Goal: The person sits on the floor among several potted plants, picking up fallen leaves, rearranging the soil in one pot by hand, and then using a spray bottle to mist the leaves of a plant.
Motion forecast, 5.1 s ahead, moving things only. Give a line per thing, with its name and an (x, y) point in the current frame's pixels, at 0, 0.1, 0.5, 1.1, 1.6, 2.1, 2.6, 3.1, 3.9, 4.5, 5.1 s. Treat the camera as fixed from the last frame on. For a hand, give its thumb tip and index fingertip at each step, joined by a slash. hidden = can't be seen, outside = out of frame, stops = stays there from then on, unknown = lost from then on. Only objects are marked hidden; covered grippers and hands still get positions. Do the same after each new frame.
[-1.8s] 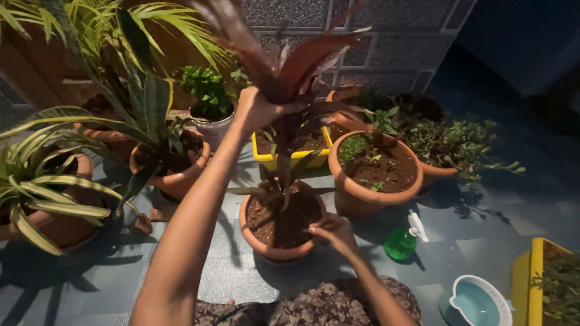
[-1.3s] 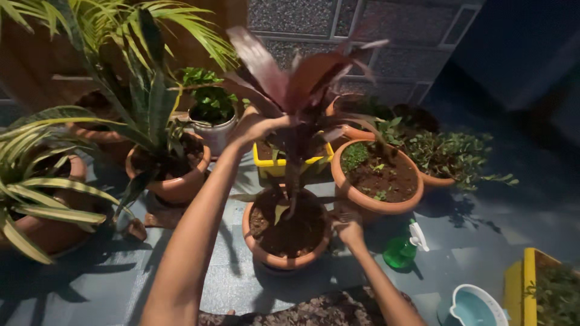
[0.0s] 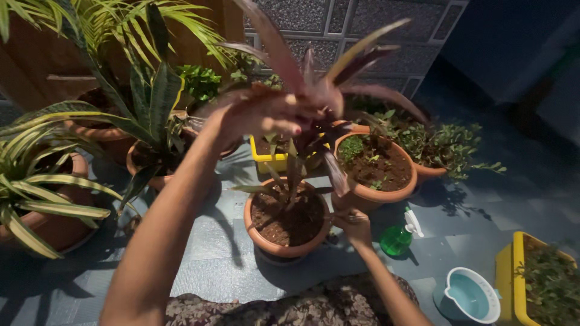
purple-leaved plant in terracotta pot: (288, 212) (288, 210) (290, 210) (291, 213) (293, 212) (294, 213) (296, 213) (291, 214) (285, 209) (277, 209) (282, 208)
small metal hand rake: (332, 218) (331, 217) (332, 218) (337, 220) (339, 222) (335, 221) hidden hidden (299, 238) (289, 236) (301, 233)
left hand: (296, 135)/(304, 107) (303, 124)/(324, 89) (303, 132)/(321, 109) (278, 227)/(265, 200) (318, 186)/(310, 169) (292, 149)/(288, 138) (302, 192)/(291, 160) (273, 243)/(256, 251) (243, 202)/(250, 201) (242, 227)/(234, 219) (247, 226)/(238, 217)
right hand: (334, 219)/(335, 216) (335, 219)/(338, 217) (336, 219)/(338, 215) (339, 220)/(341, 219) (341, 224)/(343, 222) (342, 221)/(344, 223) (327, 218)/(329, 220) (325, 214)/(327, 212) (299, 244)/(300, 239) (291, 235)/(295, 234) (300, 235)/(298, 229)

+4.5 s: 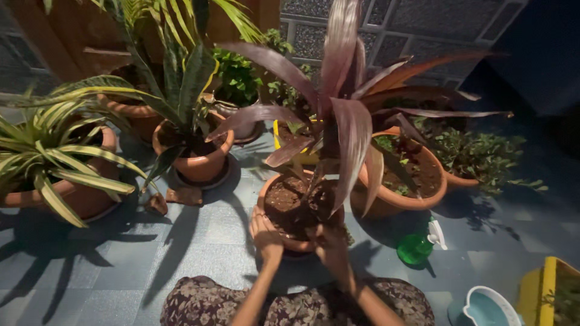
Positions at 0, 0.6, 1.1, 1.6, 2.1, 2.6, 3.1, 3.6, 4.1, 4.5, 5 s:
small metal hand rake: (311, 234) (323, 232) (324, 233) (326, 235) (325, 233) (324, 231) (339, 234) stops
left hand: (265, 219)/(257, 209) (270, 219)/(261, 208) (271, 219)/(264, 211) (271, 218)/(262, 209) (307, 217)/(297, 211) (264, 186)/(257, 178) (220, 168)/(221, 175) (208, 163)/(219, 170) (196, 162)/(205, 162) (172, 161)/(181, 165) (266, 179)/(245, 161)
right hand: (313, 234)/(317, 233) (321, 235)/(320, 228) (300, 218)/(295, 215) (327, 239)/(327, 234) (335, 225)/(332, 225) (329, 234)/(329, 230) (343, 239)/(342, 236) (344, 240)/(348, 242) (344, 241)/(347, 240) (344, 240)/(348, 241) (349, 249)/(351, 238)

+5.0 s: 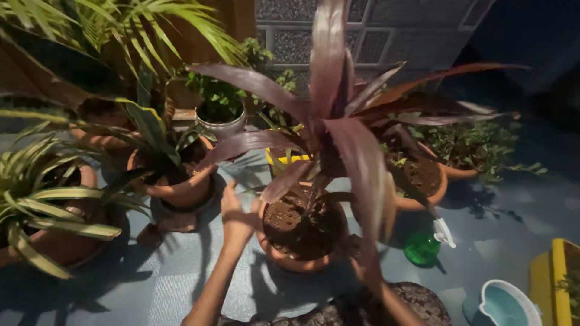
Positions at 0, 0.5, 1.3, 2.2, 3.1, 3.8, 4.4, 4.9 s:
purple-leaved plant in terracotta pot: (303, 221) (315, 230) (312, 223) stops
left hand: (256, 197)/(232, 180) (386, 161)/(310, 108) (374, 124)/(354, 90) (377, 138)/(355, 93) (378, 139)/(352, 92) (377, 142)/(352, 93) (373, 142)/(351, 92) (369, 144)/(349, 92)
right hand: (351, 255)/(352, 244) (338, 243)/(337, 236) (339, 238)/(342, 238) (324, 244)/(326, 235) (333, 233)/(334, 218) (325, 233)/(331, 219) (321, 233)/(333, 212) (321, 228)/(328, 213)

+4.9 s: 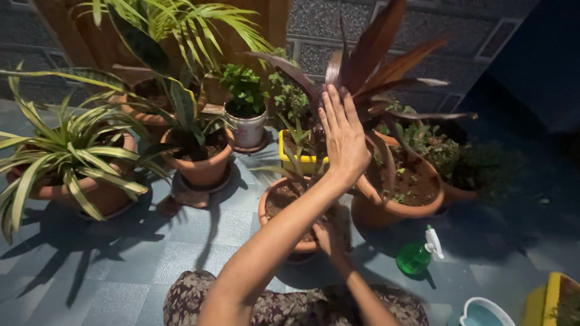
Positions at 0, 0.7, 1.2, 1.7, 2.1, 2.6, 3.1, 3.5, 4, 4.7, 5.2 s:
left hand: (356, 138)/(340, 88) (356, 140)/(339, 88) (350, 138)/(337, 87) (350, 141)/(336, 90) (351, 152)/(316, 106) (301, 228)/(265, 195) (284, 234)/(271, 211) (286, 239)/(272, 212) (292, 245)/(276, 215) (284, 240)/(268, 214) (291, 239)/(271, 213)
right hand: (313, 219)/(321, 206) (313, 213)/(324, 198) (323, 213)/(324, 199) (334, 207)/(340, 196) (330, 210)/(331, 208) (331, 210)/(330, 204) (339, 217)/(342, 220) (343, 213)/(349, 212) (336, 210)/(339, 210) (330, 201)/(329, 195) (332, 201)/(330, 197)

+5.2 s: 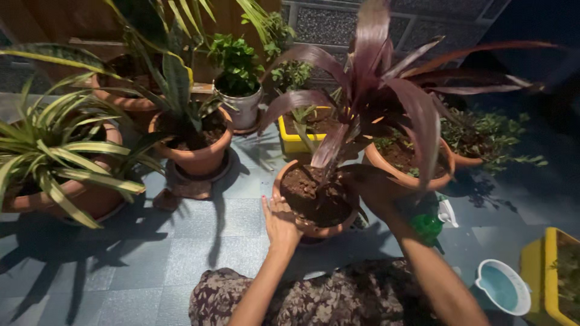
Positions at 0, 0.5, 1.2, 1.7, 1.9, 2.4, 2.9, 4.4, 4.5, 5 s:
purple-leaved plant in terracotta pot: (315, 193) (315, 193) (315, 193) (315, 193) (315, 193) (315, 193) (315, 193) (318, 191) (322, 190) (323, 164)
small metal hand rake: hidden (330, 200) (329, 203) (329, 205) (319, 213) (342, 206) hidden (376, 221) (370, 220) (370, 220)
left hand: (306, 222)/(282, 197) (301, 225)/(276, 196) (306, 226)/(279, 197) (299, 227)/(278, 197) (297, 221)/(279, 200) (299, 225)/(277, 200) (297, 226)/(277, 200) (318, 231)/(278, 200) (323, 229)/(284, 197) (336, 196)/(292, 182)
right hand: (348, 181)/(345, 177) (328, 208)/(333, 196) (301, 198)/(300, 191) (330, 209)/(332, 211) (334, 215)/(327, 209) (347, 209)/(342, 202) (349, 191)/(344, 185) (385, 213)/(382, 212) (395, 214)/(398, 209) (425, 220)/(454, 210)

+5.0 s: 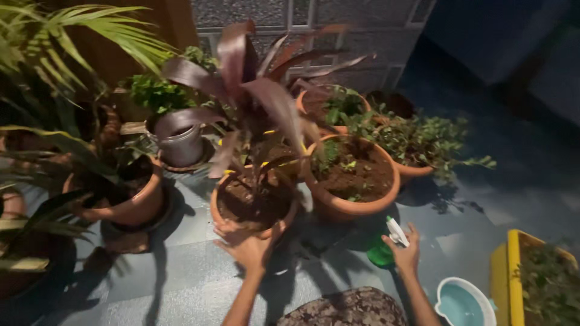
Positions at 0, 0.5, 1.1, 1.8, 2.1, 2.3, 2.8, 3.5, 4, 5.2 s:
purple-leaved plant in terracotta pot: (255, 196) (255, 190) (248, 194) (231, 218) stops
green spray bottle with white trigger: (384, 247) (381, 245) (354, 237) (308, 205) (320, 216) (318, 229) (289, 232) (278, 240) (267, 236) (247, 244)
left hand: (277, 226)/(226, 219) (262, 232)/(242, 214) (244, 206)/(237, 193) (318, 273)/(293, 211) (326, 281)/(304, 218) (287, 256)/(283, 206) (207, 106)/(211, 112) (196, 100)/(198, 98) (205, 98)/(203, 95) (130, 93)/(143, 85)
right hand: (380, 237)/(409, 222) (373, 231)/(388, 215) (345, 216)/(354, 195) (295, 186)/(302, 159) (296, 201)/(292, 188) (298, 212)/(295, 202) (267, 226)/(264, 203) (251, 228)/(250, 213) (243, 223)/(237, 205) (211, 234)/(207, 218)

